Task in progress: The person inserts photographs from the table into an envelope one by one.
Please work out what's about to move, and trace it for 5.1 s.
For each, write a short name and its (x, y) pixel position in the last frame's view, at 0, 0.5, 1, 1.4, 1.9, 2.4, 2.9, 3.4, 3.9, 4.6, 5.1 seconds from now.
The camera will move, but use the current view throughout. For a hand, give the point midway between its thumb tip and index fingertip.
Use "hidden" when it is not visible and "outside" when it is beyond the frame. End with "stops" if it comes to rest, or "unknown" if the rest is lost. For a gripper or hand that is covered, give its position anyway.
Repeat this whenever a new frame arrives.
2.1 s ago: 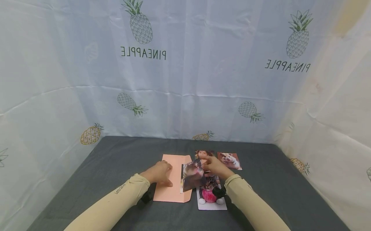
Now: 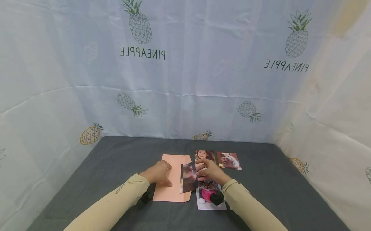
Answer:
dark-toned photograph: (189, 177) (188, 178) (187, 178) (187, 178) (187, 178) (185, 178) (184, 178) stops
right hand: (196, 170) (195, 172) (194, 174) (193, 174) (191, 174) (189, 175) (186, 175) (184, 177) stops

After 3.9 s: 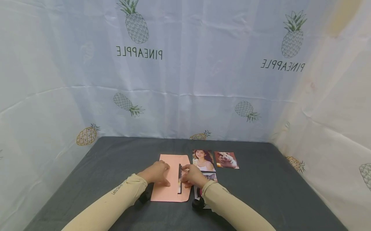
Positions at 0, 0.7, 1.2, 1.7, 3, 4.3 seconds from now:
right hand: (180, 178) (180, 178) (180, 177) (183, 171) (217, 171) (216, 182)

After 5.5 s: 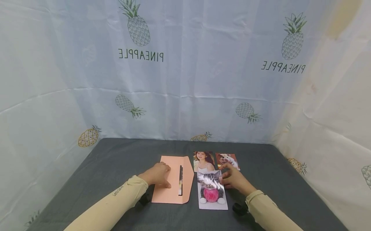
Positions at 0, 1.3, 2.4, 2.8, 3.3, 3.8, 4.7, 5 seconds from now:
photograph of cat with pink ball: (212, 189) (209, 175) (197, 174) (195, 174) (192, 175) (192, 177) stops
right hand: (221, 179) (216, 161) (203, 159) (201, 159) (198, 160) (197, 162) (198, 169) (199, 174)

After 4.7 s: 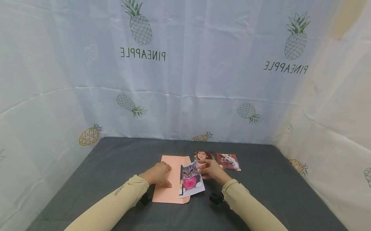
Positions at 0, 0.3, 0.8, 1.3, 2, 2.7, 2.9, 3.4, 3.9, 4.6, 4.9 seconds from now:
right hand: (199, 169) (200, 174) (199, 177) (196, 176) (194, 177) (192, 177) (192, 178) (190, 179) (187, 179) stops

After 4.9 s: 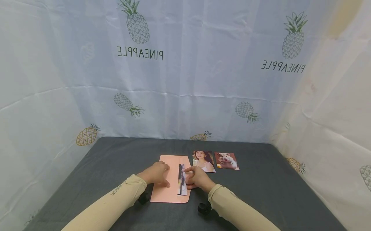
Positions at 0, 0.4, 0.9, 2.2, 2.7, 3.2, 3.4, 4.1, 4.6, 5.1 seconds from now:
right hand: (184, 180) (183, 180) (182, 180) (181, 181) (181, 181) (180, 181) (181, 180) (211, 155) (235, 155) (237, 164)

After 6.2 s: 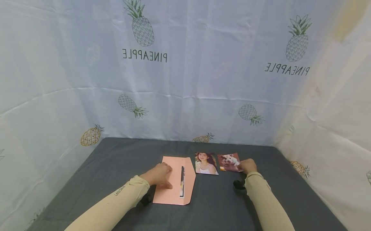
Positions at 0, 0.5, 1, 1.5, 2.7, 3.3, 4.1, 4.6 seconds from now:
photograph of white dog: (230, 162) (231, 161) (221, 157) (210, 160) (199, 171) (197, 170) (195, 172) (194, 174)
right hand: (241, 169) (243, 163) (232, 160) (220, 162) (206, 170) (204, 169) (202, 171) (199, 174)

